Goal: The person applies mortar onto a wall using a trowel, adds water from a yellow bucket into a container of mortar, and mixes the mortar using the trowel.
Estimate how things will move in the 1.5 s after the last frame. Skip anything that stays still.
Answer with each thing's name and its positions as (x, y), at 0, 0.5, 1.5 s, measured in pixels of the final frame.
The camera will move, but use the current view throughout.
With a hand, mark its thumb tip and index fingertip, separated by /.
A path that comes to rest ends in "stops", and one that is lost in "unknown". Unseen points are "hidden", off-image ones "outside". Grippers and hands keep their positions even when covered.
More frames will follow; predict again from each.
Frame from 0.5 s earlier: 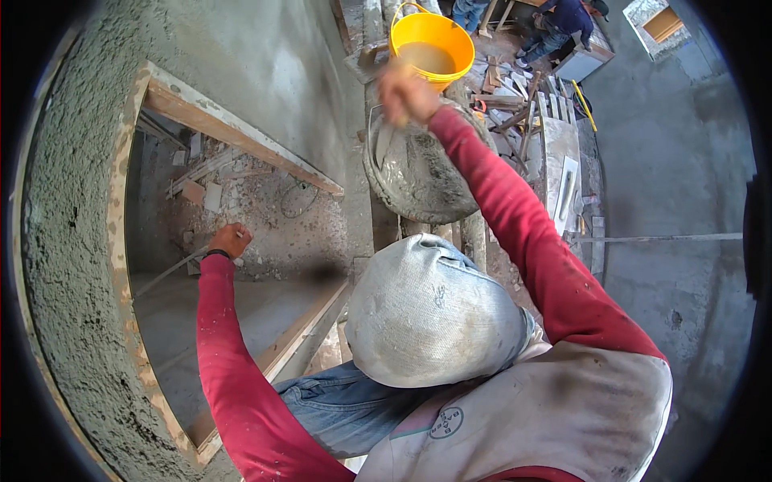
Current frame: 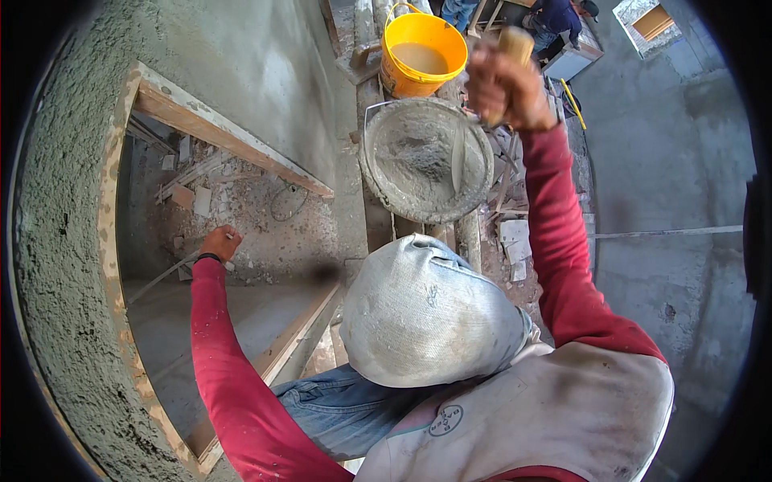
trowel with wooden handle: (485, 114) (426, 54) (425, 79)
left hand: (238, 233)/(234, 236) (249, 232)/(236, 230) (253, 210)/(246, 212)
right hand: (483, 55)/(491, 70) (420, 53)/(434, 38) (401, 109)/(415, 105)

